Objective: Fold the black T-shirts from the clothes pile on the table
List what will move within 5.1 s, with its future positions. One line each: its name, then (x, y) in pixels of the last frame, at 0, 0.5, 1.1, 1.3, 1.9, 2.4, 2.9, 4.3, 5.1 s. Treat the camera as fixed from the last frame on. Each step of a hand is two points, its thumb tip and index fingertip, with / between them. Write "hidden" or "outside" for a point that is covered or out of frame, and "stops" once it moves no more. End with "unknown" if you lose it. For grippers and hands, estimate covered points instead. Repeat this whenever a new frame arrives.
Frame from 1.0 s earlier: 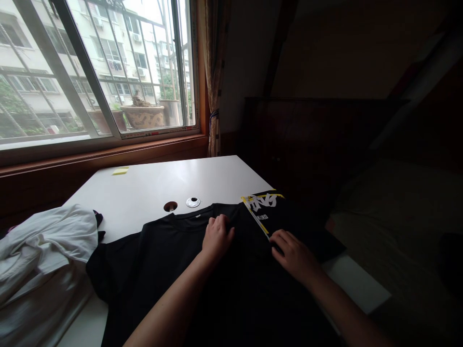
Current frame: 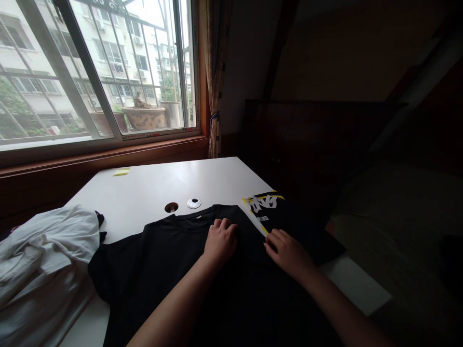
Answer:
black Nike T-shirt: (216, 294) (216, 295) (215, 293) (215, 294) (216, 297) (215, 298) (216, 299) (211, 304) (208, 287)
left hand: (233, 235)/(239, 228) (232, 233)/(236, 226) (231, 231)/(231, 221) (232, 232)/(227, 219) (231, 233)/(223, 217) (230, 233)/(223, 217) (230, 233)/(224, 217) (185, 237)/(180, 221) (182, 236)/(178, 221)
right hand: (269, 242)/(267, 245) (262, 237)/(253, 233) (233, 226)/(233, 211) (232, 224)/(234, 210) (236, 221)/(236, 207) (234, 225)/(234, 210) (253, 261)/(248, 237) (228, 221)/(232, 208) (215, 218)/(217, 205)

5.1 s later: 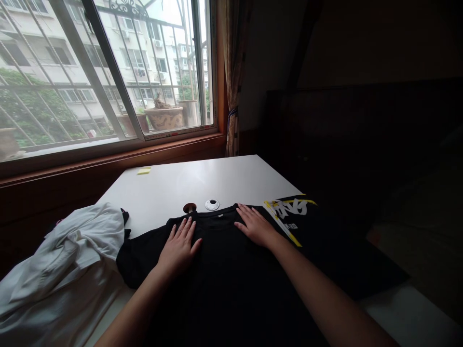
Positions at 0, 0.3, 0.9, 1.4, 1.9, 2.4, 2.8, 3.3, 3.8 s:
black Nike T-shirt: (228, 299) (228, 300) (228, 301) (227, 301) (227, 304) (230, 306) (231, 308) (228, 314) (227, 310)
left hand: (200, 240)/(196, 223) (189, 231)/(190, 219) (153, 235)/(153, 230) (150, 235)/(149, 224) (141, 227)/(148, 204) (182, 256)/(193, 228) (157, 288)/(168, 268) (154, 288)/(161, 281) (148, 288)/(157, 283)

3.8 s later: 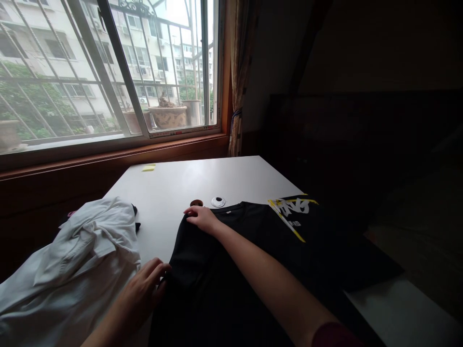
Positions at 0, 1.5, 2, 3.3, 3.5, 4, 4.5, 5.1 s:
black Nike T-shirt: (237, 299) (236, 300) (237, 301) (243, 310) (242, 306) (238, 299) (230, 288) (224, 274)
left hand: (163, 277)/(171, 272) (172, 283)/(180, 265) (168, 303)/(185, 287) (183, 278)/(193, 256) (193, 263)/(197, 240) (198, 244)/(192, 225) (190, 227)/(186, 211) (187, 218)/(183, 204)
right hand: (188, 220)/(184, 214) (180, 232)/(174, 226) (179, 234)/(172, 225) (264, 228)/(257, 214) (264, 239)/(260, 222) (256, 234)/(254, 217) (242, 218)/(241, 205) unknown

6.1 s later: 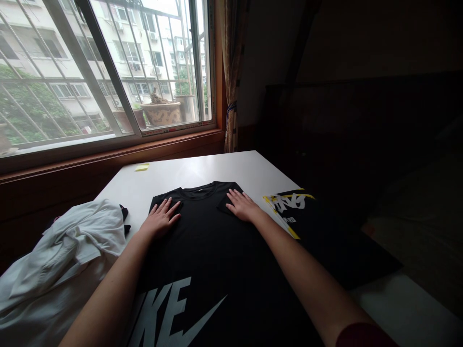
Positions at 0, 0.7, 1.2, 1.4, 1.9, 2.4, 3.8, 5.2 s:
black Nike T-shirt: (216, 270) (215, 268) (215, 265) (215, 266) (214, 268) (211, 261) (217, 258) (227, 248)
right hand: (226, 204)/(227, 193) (226, 203)/(226, 192) (227, 199)/(226, 192) (227, 203)/(226, 197) (253, 248)/(245, 230) (245, 235)/(239, 219) (314, 256)/(321, 257) (307, 224)/(307, 213)

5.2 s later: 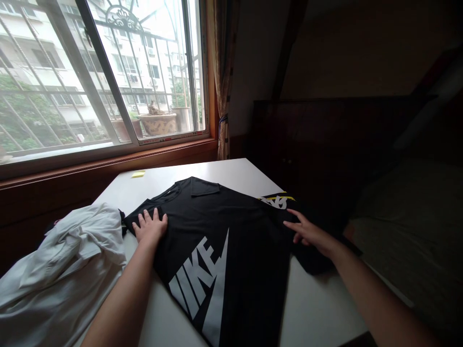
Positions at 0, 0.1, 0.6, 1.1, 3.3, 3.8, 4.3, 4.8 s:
black Nike T-shirt: (217, 246) (217, 247) (220, 248) (222, 250) (231, 272) (232, 272) (232, 271) (224, 263)
right hand: (284, 221)/(286, 212) (285, 228)/(283, 216) (293, 223)/(286, 222) (282, 252)/(276, 240) (292, 201)/(289, 197) (277, 192)/(275, 189) (278, 196)/(276, 192) (267, 192)/(264, 189)

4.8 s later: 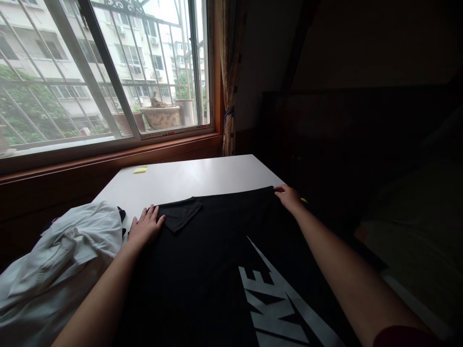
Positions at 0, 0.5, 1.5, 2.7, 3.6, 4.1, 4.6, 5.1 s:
black Nike T-shirt: (229, 268) (227, 266) (228, 267) (229, 262) (229, 255) (230, 261) (234, 295) (235, 297)
left hand: (162, 216)/(157, 207) (161, 216)/(156, 206) (160, 216)/(155, 207) (150, 208)/(153, 207) (154, 198)/(153, 199) unknown
right hand: (276, 193)/(274, 189) (241, 198)/(241, 191) (242, 206)/(242, 198) (265, 189)/(263, 189) (283, 173)/(278, 172) (310, 181)/(304, 179) (361, 249)/(350, 242) (373, 264)/(363, 256)

